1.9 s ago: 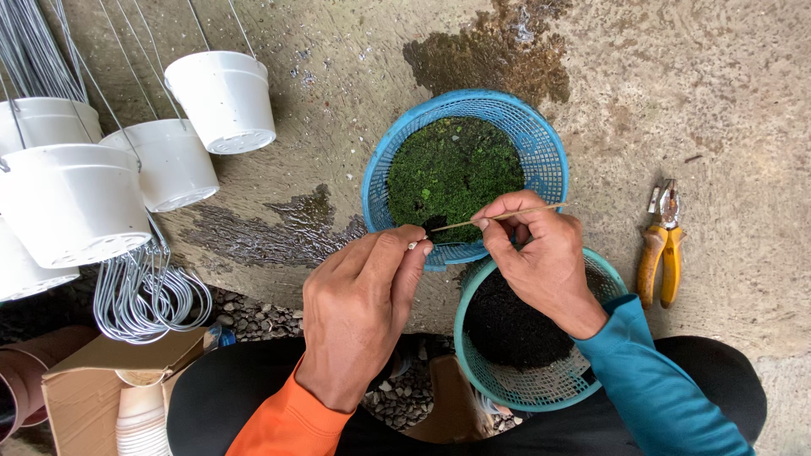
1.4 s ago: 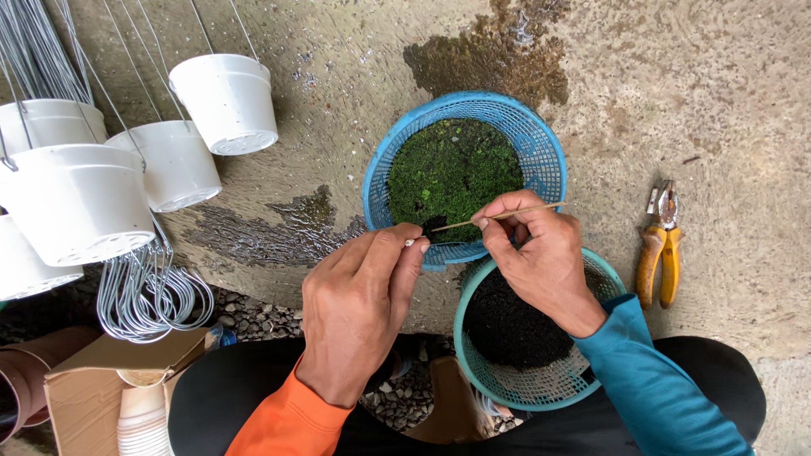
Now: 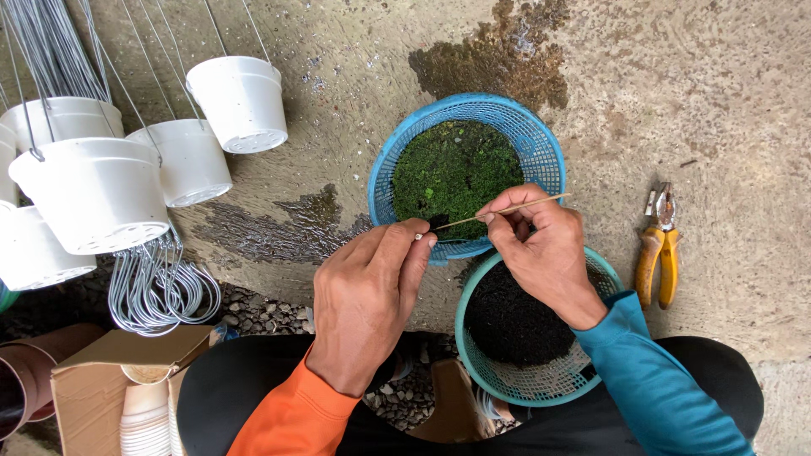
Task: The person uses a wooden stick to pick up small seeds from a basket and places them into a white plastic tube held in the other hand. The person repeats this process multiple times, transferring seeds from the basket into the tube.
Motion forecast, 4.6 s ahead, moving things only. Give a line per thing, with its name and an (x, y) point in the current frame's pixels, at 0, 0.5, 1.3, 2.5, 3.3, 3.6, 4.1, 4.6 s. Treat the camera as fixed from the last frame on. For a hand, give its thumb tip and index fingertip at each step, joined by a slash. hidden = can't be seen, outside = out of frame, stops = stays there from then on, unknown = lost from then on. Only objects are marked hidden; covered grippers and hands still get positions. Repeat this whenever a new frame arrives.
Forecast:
right hand: (493, 216)/(493, 208) (491, 217)/(491, 208) (500, 208)/(503, 197) (495, 208)/(495, 201) (507, 202)/(509, 193) (497, 204)/(500, 195) (494, 207)/(493, 200) (488, 207)/(488, 200)

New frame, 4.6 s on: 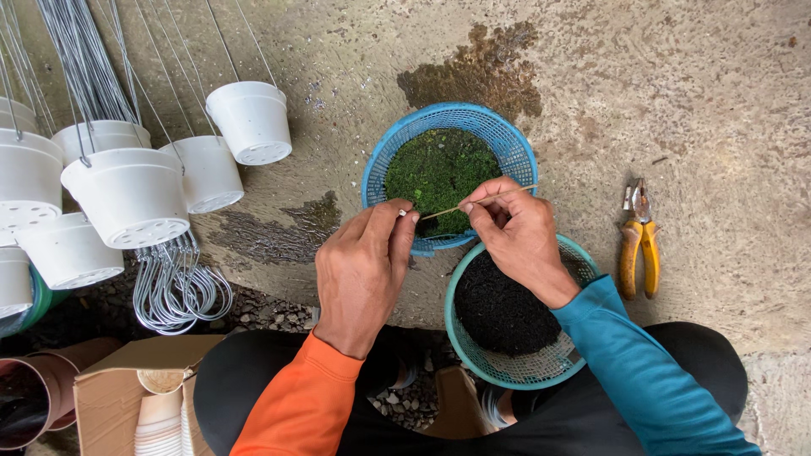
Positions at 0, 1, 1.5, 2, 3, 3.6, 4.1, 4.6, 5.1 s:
thin wooden stick: (480, 201) (491, 190) (568, 209) (599, 282) (565, 283) (563, 282) (566, 284) (564, 275) (586, 280)
small white plastic tube: (404, 213) (384, 224) (404, 231) (480, 282) (497, 285) (500, 281) (501, 285) (497, 286) (487, 290)
left hand: (412, 215)/(402, 206) (383, 223)/(373, 218) (391, 226)/(381, 220) (476, 276)/(471, 265) (498, 285)/(491, 275) (503, 282)/(494, 275) (505, 285)/(496, 276) (499, 286)/(490, 276) (486, 289)/(481, 277)
right hand: (471, 207)/(471, 200) (492, 190)/(495, 182) (569, 209)/(574, 203) (590, 280)/(599, 277) (554, 282)/(556, 278) (555, 280)/(558, 273) (559, 282)/(560, 278) (562, 277)/(567, 273) (593, 280)/(601, 276)

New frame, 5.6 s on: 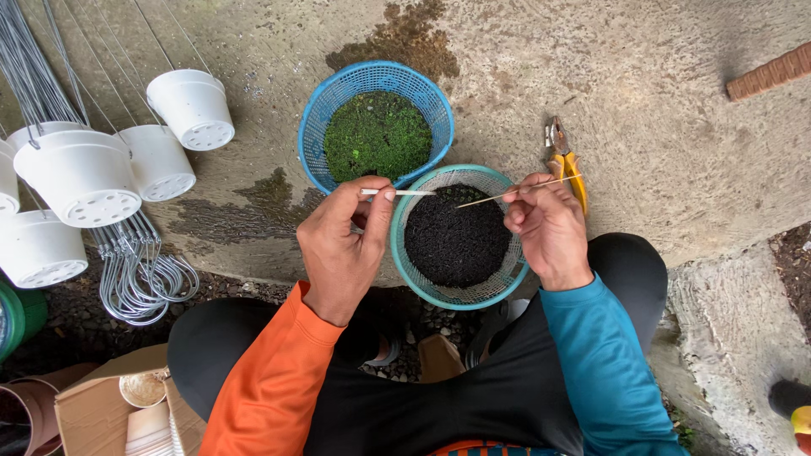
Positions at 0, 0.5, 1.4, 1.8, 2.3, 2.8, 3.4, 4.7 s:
thin wooden stick: (518, 190) (513, 188) (514, 189) (497, 189) (490, 191) stops
small white plastic tube: (397, 193) (398, 188) (398, 190) (412, 191) (415, 193) stops
left hand: (390, 191)/(384, 179) (390, 184)/(385, 175) (388, 189)/(382, 179) (411, 189)/(404, 183) (415, 191)/(408, 185) (420, 190)/(410, 189) (426, 192)/(418, 186) (428, 194)/(420, 189)
right hand: (530, 189)/(528, 185) (515, 187)/(519, 181) (515, 190)/(519, 182) (494, 191)/(498, 183) (485, 193)/(487, 186) stops

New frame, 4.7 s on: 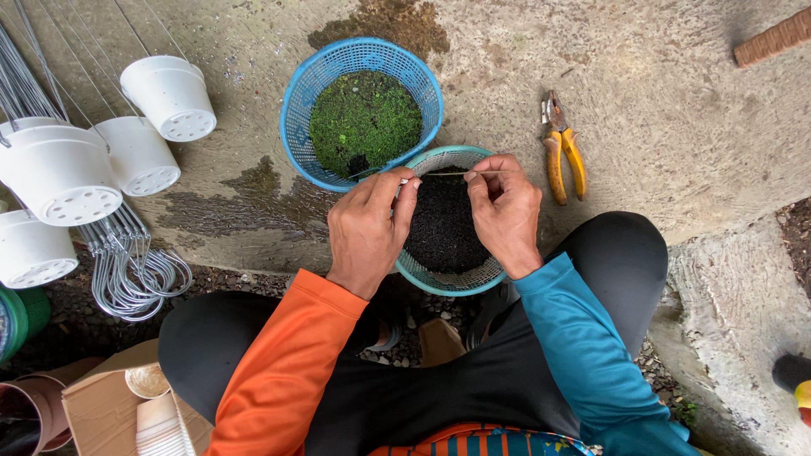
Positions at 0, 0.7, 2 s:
thin wooden stick: (476, 172) (486, 172) (600, 249)
small white plastic tube: (405, 181) (405, 180) (252, 103)
left hand: (413, 182)/(405, 177) (407, 179)/(399, 175) (275, 107)/(263, 112)
right hand: (475, 176)/(478, 170) (484, 176)/(484, 171) (626, 235)/(613, 242)

